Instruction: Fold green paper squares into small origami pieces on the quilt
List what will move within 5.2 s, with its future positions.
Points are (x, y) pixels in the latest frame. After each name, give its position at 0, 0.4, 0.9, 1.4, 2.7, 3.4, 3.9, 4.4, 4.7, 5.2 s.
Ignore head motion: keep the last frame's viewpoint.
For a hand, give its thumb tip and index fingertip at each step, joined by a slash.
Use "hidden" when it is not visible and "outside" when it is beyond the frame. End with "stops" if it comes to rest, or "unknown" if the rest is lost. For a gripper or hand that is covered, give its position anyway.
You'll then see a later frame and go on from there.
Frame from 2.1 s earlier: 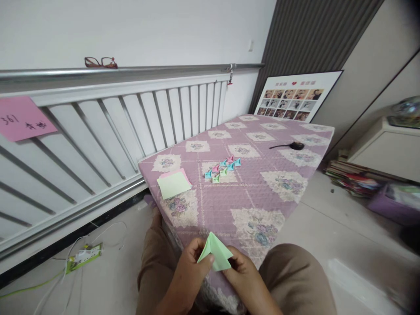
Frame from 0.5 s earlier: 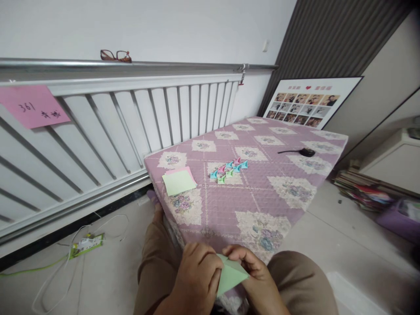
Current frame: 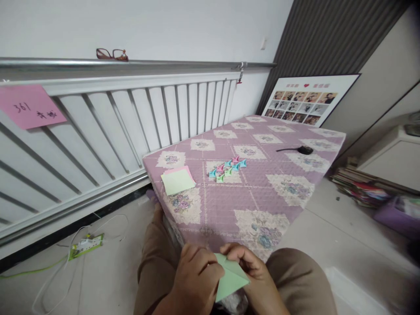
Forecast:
green folded origami paper: (230, 277) (229, 275) (229, 281) (232, 282) (230, 281) (222, 264) (221, 257) (220, 267) (217, 262) (213, 262)
left hand: (215, 265)/(223, 276) (216, 270)/(223, 279) (223, 280)/(227, 282) (222, 280)/(230, 285) (218, 267)/(222, 277) (211, 257)/(215, 266) (210, 258)/(216, 265) (210, 261)/(215, 264) (210, 259)/(215, 265) (210, 269)/(215, 264)
right hand: (226, 265)/(230, 263) (232, 254)/(228, 247) (226, 263)/(223, 240) (224, 260)/(221, 241) (226, 257)/(224, 248) (227, 274)/(231, 269) (230, 264)/(228, 267) (228, 265)/(228, 267) (227, 262)/(222, 262) (223, 261)/(224, 271)

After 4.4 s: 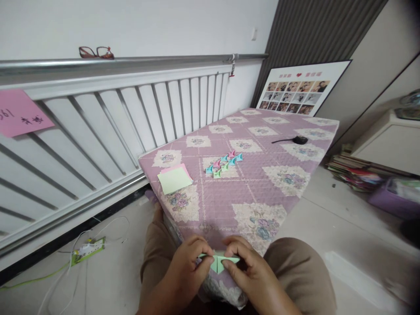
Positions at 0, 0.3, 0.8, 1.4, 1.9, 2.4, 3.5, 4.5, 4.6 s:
green folded origami paper: (219, 262) (216, 257) (211, 258) (206, 255) (205, 260) (202, 260) (199, 263) stops
left hand: (208, 256)/(213, 260) (208, 255)/(213, 261) (209, 265)/(213, 259) (209, 261)/(210, 261) (203, 261)/(209, 265) (201, 260)/(206, 264) (199, 260)/(205, 264) (197, 262)/(203, 267) (197, 263)/(203, 267)
right hand: (226, 259)/(226, 262) (225, 256)/(220, 257) (221, 256)/(223, 266) (218, 256)/(215, 255) (217, 260)/(215, 258) (214, 255)/(212, 259) (212, 257)/(209, 264) stops

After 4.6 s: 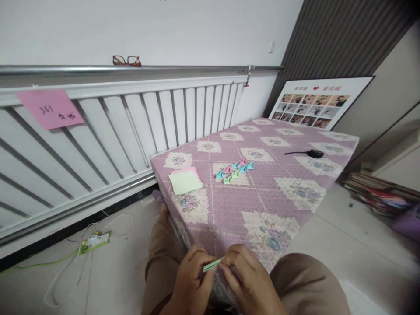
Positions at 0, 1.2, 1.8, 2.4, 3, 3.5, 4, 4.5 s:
green folded origami paper: (213, 264) (211, 270) (212, 274) (212, 283) (212, 283) (206, 263) (209, 239) (215, 221)
left hand: (211, 263)/(217, 267) (207, 268)/(214, 273) (204, 272)/(214, 277) (206, 282)/(207, 284) (205, 282)/(207, 283) (199, 263)/(201, 262) (204, 244)/(208, 240) (213, 222)/(216, 220)
right hand: (227, 260)/(223, 267) (224, 266)/(225, 276) (222, 275)/(224, 282) (213, 281)/(217, 289) (214, 283)/(215, 289) (210, 261)/(208, 267) (213, 237)/(212, 244) (221, 220)/(217, 225)

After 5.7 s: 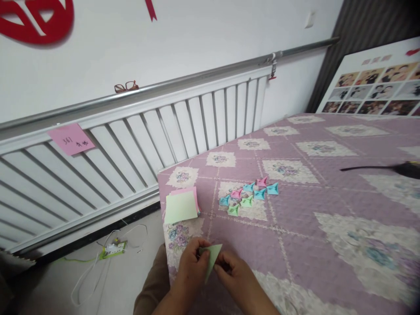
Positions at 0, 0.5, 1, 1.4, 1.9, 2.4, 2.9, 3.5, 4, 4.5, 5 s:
left hand: (206, 252)/(208, 247) (209, 265)/(215, 245) (206, 270)/(214, 246) stops

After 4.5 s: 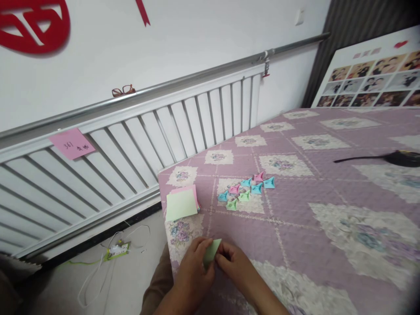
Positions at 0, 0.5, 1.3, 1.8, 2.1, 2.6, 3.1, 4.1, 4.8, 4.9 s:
green folded origami paper: (212, 251) (215, 249) (211, 255) (211, 259) (212, 260) (213, 265) (212, 256) stops
left hand: (208, 262)/(214, 241) (207, 261)/(215, 241) (210, 252)/(208, 250) (210, 248)/(206, 258) (210, 250)/(207, 259) (209, 255)/(205, 264) (206, 244)/(204, 259) (209, 264)/(213, 242) (210, 264)/(216, 247) (212, 261)/(217, 248)

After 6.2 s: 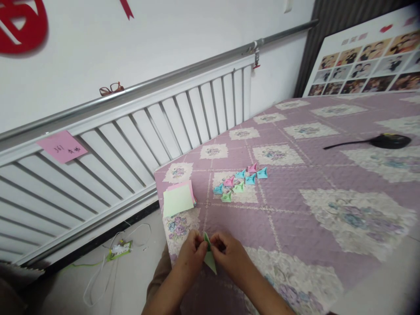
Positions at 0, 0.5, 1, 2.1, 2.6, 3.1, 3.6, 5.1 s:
green folded origami paper: (209, 255) (210, 254) (215, 258) (211, 259) (216, 263) stops
left hand: (206, 242)/(203, 244) (209, 258)/(213, 249) (207, 259)/(214, 242) (203, 258)/(206, 258) (203, 258)/(207, 260) (203, 256)/(206, 257) (204, 260)/(209, 261) (209, 252)/(213, 259)
right hand: (212, 247)/(211, 248) (214, 246)/(211, 246) (213, 244)/(212, 245) (215, 257)/(213, 257) (216, 250)/(218, 256) (222, 259)/(211, 251) (223, 258)/(216, 260) (217, 261)/(214, 263)

